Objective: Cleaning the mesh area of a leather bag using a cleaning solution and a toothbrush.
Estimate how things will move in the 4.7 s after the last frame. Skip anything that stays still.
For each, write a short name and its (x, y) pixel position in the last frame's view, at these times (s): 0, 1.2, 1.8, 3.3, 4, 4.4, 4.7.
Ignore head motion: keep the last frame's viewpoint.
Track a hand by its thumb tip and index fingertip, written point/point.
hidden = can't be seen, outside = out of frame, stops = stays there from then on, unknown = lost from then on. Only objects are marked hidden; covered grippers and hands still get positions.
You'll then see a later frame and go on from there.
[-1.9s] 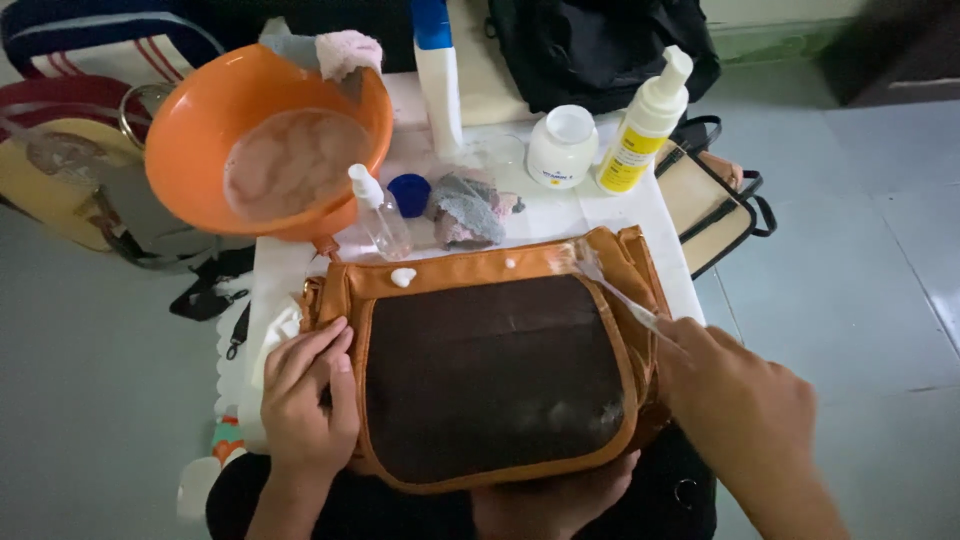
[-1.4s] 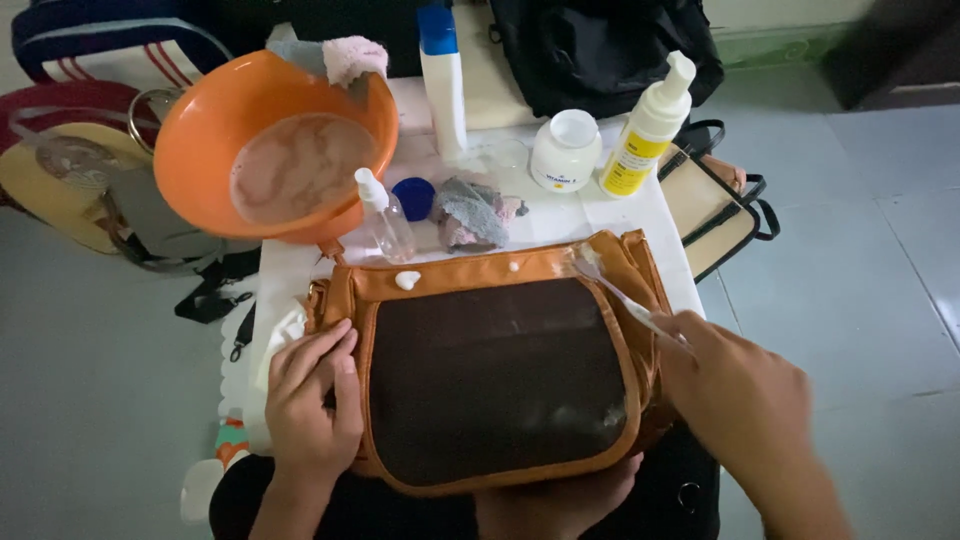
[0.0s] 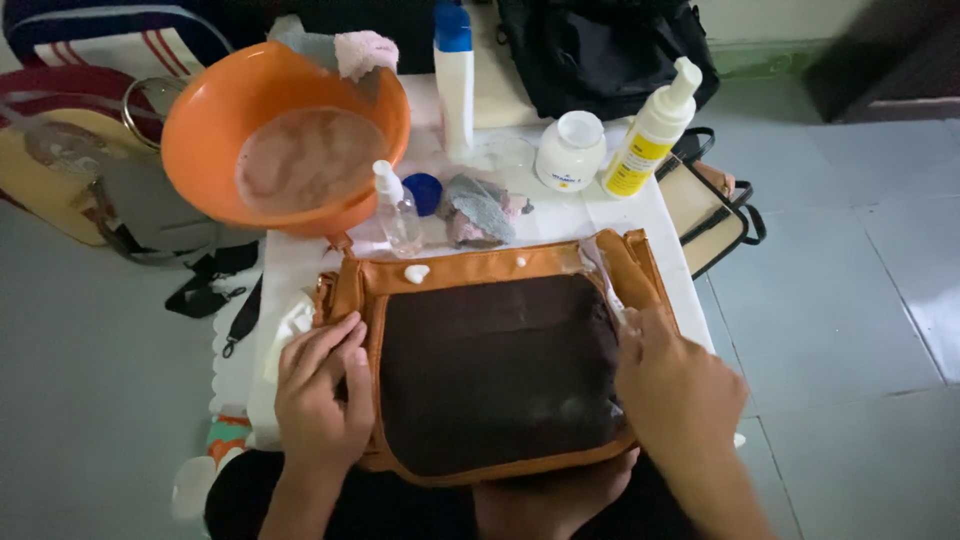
purple and white toothbrush: (615, 303) (584, 309) (591, 305) (554, 301) (473, 325) (496, 306) (441, 328)
right hand: (637, 328)/(649, 333) (594, 339)/(601, 337) (602, 335)/(616, 334) (567, 333)/(583, 332) (492, 365)/(502, 352) (509, 351)/(524, 337) (462, 368)/(469, 354)

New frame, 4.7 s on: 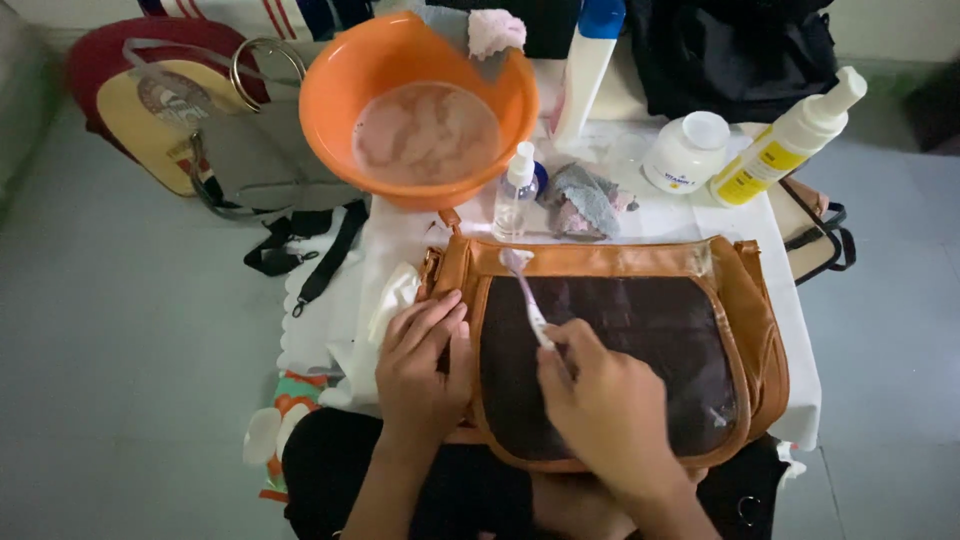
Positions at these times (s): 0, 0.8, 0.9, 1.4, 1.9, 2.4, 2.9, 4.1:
purple and white toothbrush: (535, 315) (638, 316) (626, 314) (591, 316) (606, 323) (633, 327) (521, 308) (540, 313)
right hand: (554, 358)/(561, 345) (648, 362)/(656, 358) (631, 345)/(647, 351) (599, 362)/(610, 355) (613, 370)/(622, 360) (643, 371)/(647, 361) (526, 349)/(532, 335) (553, 357)/(563, 351)

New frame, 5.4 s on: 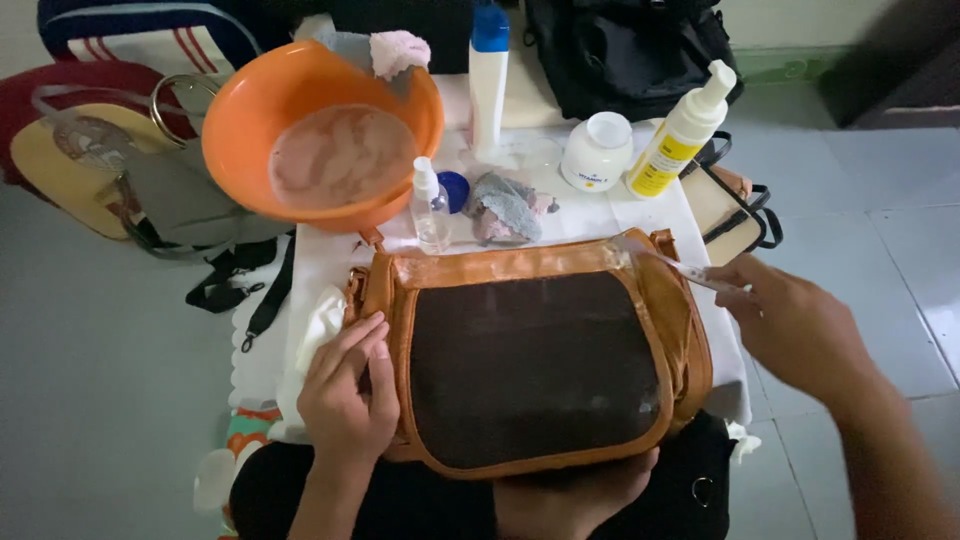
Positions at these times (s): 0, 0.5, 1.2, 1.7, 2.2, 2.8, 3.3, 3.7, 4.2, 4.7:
purple and white toothbrush: (690, 272) (670, 262) (665, 256) (655, 249) (652, 241) (654, 252) (646, 240) (633, 240) (660, 244) (641, 245)
right hand: (730, 294)/(726, 293) (698, 262)/(702, 269) (690, 254)/(703, 255) (672, 249)/(703, 259) (667, 245)/(692, 255) (671, 251)/(688, 258) (657, 241)/(691, 240) (645, 238)/(675, 235) (676, 241)/(704, 259) (652, 246)/(682, 247)

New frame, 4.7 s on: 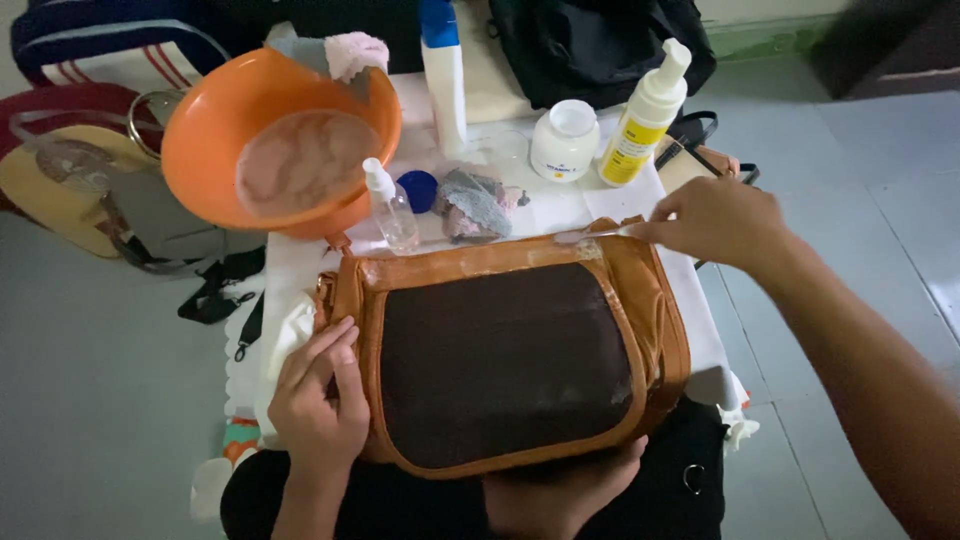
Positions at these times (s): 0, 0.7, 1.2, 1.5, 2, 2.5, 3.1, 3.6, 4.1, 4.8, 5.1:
purple and white toothbrush: (621, 231) (623, 243) (642, 244) (649, 239) (651, 243) (657, 242) (659, 238) (654, 245) (643, 259) (675, 277) (661, 300)
right hand: (631, 231)/(664, 230) (628, 246)/(667, 248) (657, 251)/(694, 264) (667, 246)/(706, 263) (669, 249)/(699, 269) (677, 247)/(710, 275) (677, 243)/(712, 271) (669, 245)/(707, 281) (673, 267)/(706, 302) (699, 294)/(740, 307) (680, 315)/(715, 333)

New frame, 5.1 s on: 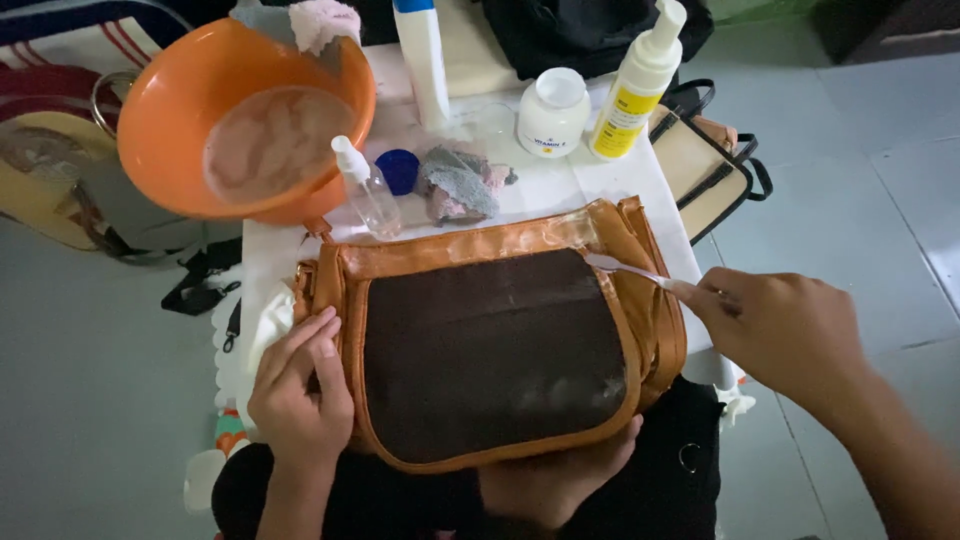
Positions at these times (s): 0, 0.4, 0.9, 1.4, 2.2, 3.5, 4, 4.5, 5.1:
purple and white toothbrush: (657, 279) (684, 349) (692, 377) (672, 401) (699, 385) (678, 338) (643, 276) (602, 261) (446, 288)
right hand: (677, 294)/(714, 312) (720, 366)/(742, 385) (729, 401)/(741, 400) (701, 416)/(710, 416) (723, 409)/(724, 418) (717, 363)/(716, 375) (669, 295)/(699, 297) (623, 279)/(658, 287) (462, 306)/(496, 315)

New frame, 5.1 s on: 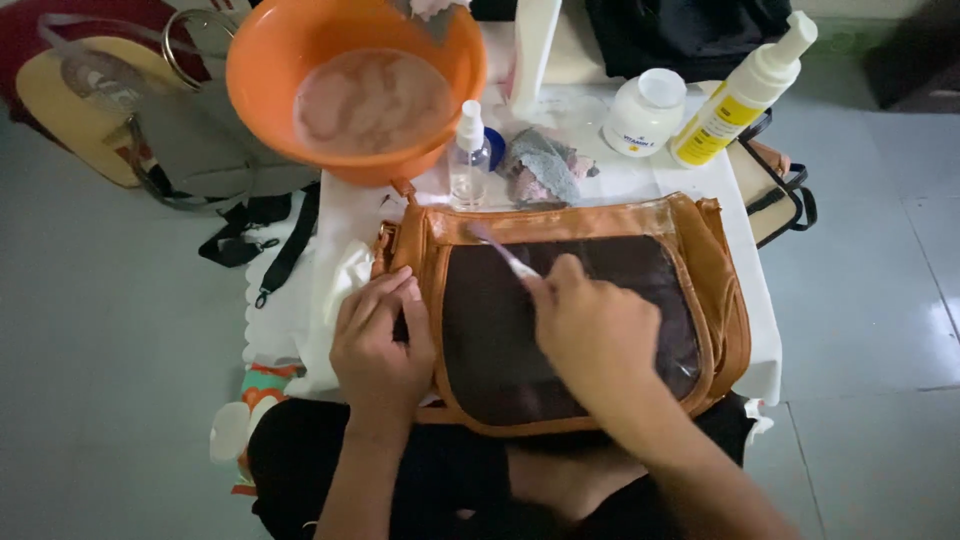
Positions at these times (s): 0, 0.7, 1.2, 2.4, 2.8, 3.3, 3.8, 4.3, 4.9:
purple and white toothbrush: (519, 267) (521, 261) (689, 256) (721, 311) (714, 307) (564, 308) (495, 336) (499, 338) (496, 347)
right hand: (534, 286)/(564, 299) (542, 277)/(572, 295) (705, 262)/(732, 302) (741, 332)/(770, 364) (743, 339)/(764, 353) (598, 331)/(619, 331) (525, 351)/(550, 358) (530, 351)/(557, 356) (528, 360)/(549, 366)

